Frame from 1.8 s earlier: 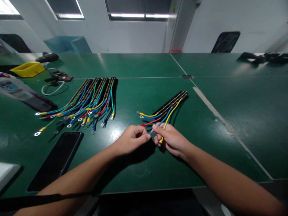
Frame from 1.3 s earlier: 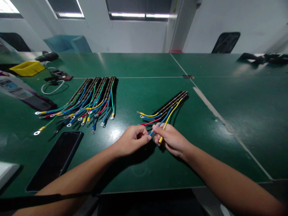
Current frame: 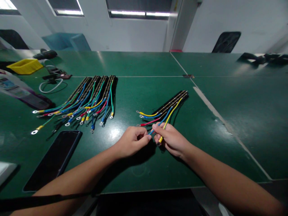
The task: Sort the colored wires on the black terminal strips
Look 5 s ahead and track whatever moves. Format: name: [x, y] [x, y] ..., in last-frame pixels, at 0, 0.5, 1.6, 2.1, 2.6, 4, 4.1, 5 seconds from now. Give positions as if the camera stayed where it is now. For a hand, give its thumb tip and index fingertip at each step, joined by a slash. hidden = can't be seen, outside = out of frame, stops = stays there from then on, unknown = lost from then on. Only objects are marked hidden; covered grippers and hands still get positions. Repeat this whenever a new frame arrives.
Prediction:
left hand: [151, 137]/[142, 144] [151, 135]/[150, 145] [151, 137]/[143, 146] [151, 138]/[141, 145] [151, 138]/[141, 146] [151, 140]/[150, 139] stops

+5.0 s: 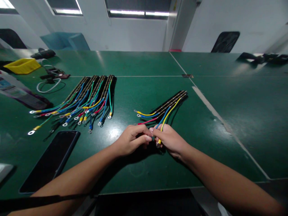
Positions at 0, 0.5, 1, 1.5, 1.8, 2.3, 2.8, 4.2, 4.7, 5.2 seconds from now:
left hand: [151, 138]/[151, 139] [151, 137]/[152, 138] [149, 136]/[149, 138] [150, 134]/[148, 138] [149, 135]/[147, 139] [151, 141]/[146, 144] [151, 141]/[147, 144] [147, 138]/[144, 138] stops
right hand: [148, 129]/[152, 136] [149, 129]/[151, 138] [150, 127]/[154, 138] [148, 129]/[151, 137] [149, 128]/[153, 137] [151, 126]/[157, 136] [152, 125]/[158, 134] [151, 124]/[153, 132] stops

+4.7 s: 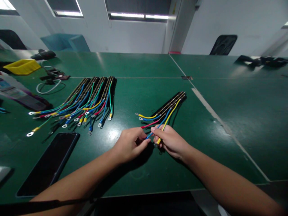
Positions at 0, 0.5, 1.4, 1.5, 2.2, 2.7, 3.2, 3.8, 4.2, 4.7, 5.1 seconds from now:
left hand: [148, 141]/[144, 141] [149, 139]/[145, 142] [149, 141]/[145, 142] [149, 140]/[145, 142] [148, 139]/[144, 142] [147, 138]/[144, 141] [148, 141]/[144, 141] [148, 142]/[151, 139] [150, 140]/[150, 141] stops
right hand: [150, 127]/[154, 135] [150, 127]/[154, 136] [150, 128]/[154, 137] [150, 127]/[154, 136] [150, 127]/[154, 137] [149, 129]/[153, 136] [151, 128]/[155, 135] [151, 129]/[156, 137] [148, 132]/[153, 142] [149, 131]/[152, 139] [148, 133]/[151, 140]

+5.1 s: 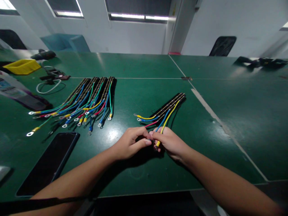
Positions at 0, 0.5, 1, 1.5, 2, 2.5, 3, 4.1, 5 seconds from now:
left hand: [151, 141]/[150, 142] [153, 141]/[149, 144] [151, 140]/[150, 141] [150, 139]/[147, 142] [149, 139]/[144, 144] [150, 145]/[145, 149] [151, 144]/[147, 148] [150, 142]/[146, 146] [149, 142]/[144, 143]
right hand: [148, 133]/[150, 140] [147, 135]/[149, 142] [147, 134]/[149, 142] [147, 134]/[150, 142] [149, 132]/[152, 139] [151, 130]/[155, 137] [152, 129]/[156, 135] [151, 128]/[157, 137] [151, 127]/[153, 134]

